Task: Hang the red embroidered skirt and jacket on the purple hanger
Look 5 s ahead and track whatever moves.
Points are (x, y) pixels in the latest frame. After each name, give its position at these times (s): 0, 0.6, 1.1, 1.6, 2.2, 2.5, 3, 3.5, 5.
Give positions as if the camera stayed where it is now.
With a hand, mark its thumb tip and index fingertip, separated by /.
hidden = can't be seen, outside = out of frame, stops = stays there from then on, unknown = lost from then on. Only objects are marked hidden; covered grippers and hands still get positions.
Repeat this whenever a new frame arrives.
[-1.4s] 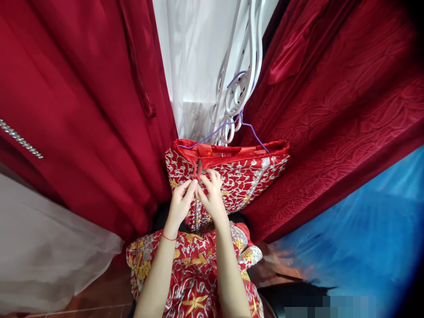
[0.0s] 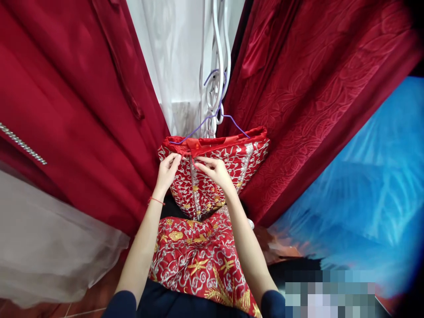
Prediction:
red embroidered skirt: (211, 183) (208, 178) (202, 180) (202, 183) (201, 184) (202, 182) (204, 181) (204, 179) (205, 170)
left hand: (180, 156)/(181, 161) (178, 164)/(183, 166) (177, 149)/(181, 148) (190, 157)/(193, 156) (192, 164)/(191, 165) (180, 152)/(180, 156) (170, 151)/(170, 153) (172, 152)/(173, 154) (161, 226)/(154, 235)
right hand: (198, 162)/(195, 160) (207, 155)/(205, 158) (201, 162)/(196, 157) (195, 153)/(188, 147) (191, 161)/(188, 158) (200, 154)/(198, 154) (207, 148)/(205, 149) (209, 147)/(208, 147) (191, 232)/(191, 231)

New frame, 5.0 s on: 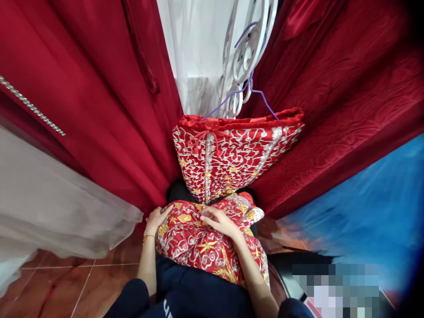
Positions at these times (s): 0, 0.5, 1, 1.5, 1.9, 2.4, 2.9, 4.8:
red and gold embroidered jacket: (207, 238) (215, 237) (210, 232) (211, 211) (199, 187) (170, 190) (122, 164) (125, 127)
left hand: (171, 207)/(164, 214) (190, 204)/(187, 211) (193, 260)/(184, 205) (178, 202)/(177, 201) (165, 166)/(159, 144) (135, 149)/(132, 136) (66, 94)/(63, 84) (165, 78)/(165, 71)
right hand: (202, 217)/(200, 215) (181, 249)/(181, 242) (236, 209)/(233, 211) (246, 173)/(245, 175) (255, 136)/(256, 137) (218, 128)/(227, 137) (152, 114)/(158, 112) unknown

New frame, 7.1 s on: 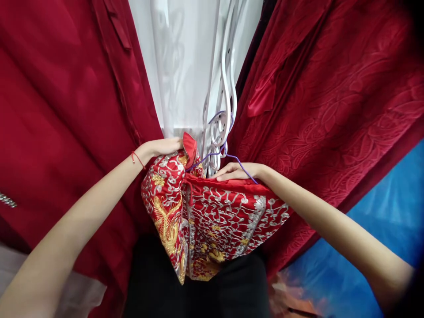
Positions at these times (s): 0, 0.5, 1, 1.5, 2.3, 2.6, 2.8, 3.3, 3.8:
red embroidered skirt: (225, 221) (217, 226) stops
red and gold embroidered jacket: (167, 194) (169, 189) (154, 197) (142, 190) (149, 199) (147, 200) (148, 203) (147, 211) (148, 214)
left hand: (192, 144)/(195, 149) (182, 135)/(181, 141) (161, 134)/(164, 134) (170, 156)/(177, 142) (197, 156)/(197, 155) (200, 157)/(200, 158) (209, 159)/(210, 161) (223, 154)/(218, 160) (223, 152)/(214, 160)
right hand: (219, 180)/(214, 184) (238, 146)/(235, 149) (191, 145)/(190, 147) (194, 137)/(195, 138) (232, 159)/(226, 161) (230, 158)/(226, 157) (232, 158)/(227, 157) (228, 156)/(229, 155) (220, 168)/(236, 174)

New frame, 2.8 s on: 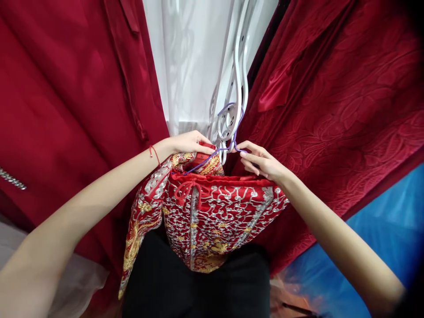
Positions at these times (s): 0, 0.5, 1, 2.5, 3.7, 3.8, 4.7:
red and gold embroidered jacket: (152, 194) (151, 203) (152, 205) (184, 162) (199, 154) (199, 154) (164, 174)
left hand: (215, 153)/(216, 155) (231, 148)/(225, 155) (231, 146)/(220, 154) (178, 149)/(165, 148) (161, 152)/(153, 140) (161, 162)/(152, 145) (151, 207)/(149, 208)
right hand: (240, 152)/(234, 151) (236, 150)/(237, 149) (227, 162)/(242, 170) (282, 126)/(275, 121) (291, 153)/(286, 145) (291, 154)/(285, 147) (297, 156)/(292, 150)

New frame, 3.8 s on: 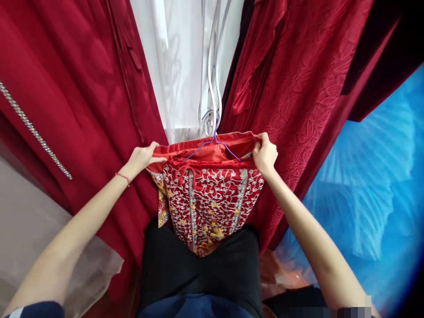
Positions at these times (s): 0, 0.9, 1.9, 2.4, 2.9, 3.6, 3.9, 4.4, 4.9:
red and gold embroidered jacket: (192, 149) (167, 164) (173, 185) (181, 185) (181, 185) (180, 187) (185, 190) (179, 191) (177, 192)
left hand: (164, 158)/(155, 146) (160, 183)/(158, 187) (165, 224)/(162, 225) (171, 226)/(172, 223) (187, 193)/(182, 188) (184, 153)/(178, 156) (196, 164)/(192, 155) (193, 166)/(182, 162) (193, 163)/(181, 159)
right hand: (258, 143)/(254, 138) (262, 144)/(259, 140) (257, 148)/(253, 144) (256, 147)/(253, 144) (257, 146)/(252, 144) (260, 145)/(252, 141) (263, 142)/(259, 144) (258, 147)/(257, 155) (267, 166)/(268, 170)

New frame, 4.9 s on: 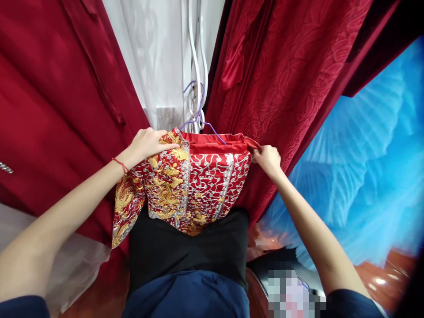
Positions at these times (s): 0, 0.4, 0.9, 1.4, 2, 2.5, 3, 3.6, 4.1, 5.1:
red and gold embroidered jacket: (162, 179) (165, 181) (170, 161) stops
left hand: (178, 147)/(165, 144) (179, 147)/(166, 140) (232, 158)/(225, 134) (228, 151)/(220, 139) (227, 149)/(222, 142) (228, 154)/(225, 129) (234, 144)/(224, 141) (233, 144)/(225, 141) (233, 144)/(225, 141) (235, 143)/(222, 133)
right hand: (256, 148)/(257, 152) (266, 142)/(266, 145) (266, 145)/(265, 147) (245, 168)/(246, 171) (242, 179)/(240, 180) (284, 150)/(276, 150) (274, 164)/(276, 163) (258, 180)/(258, 186) (251, 192)/(254, 196) (276, 139)/(272, 142)

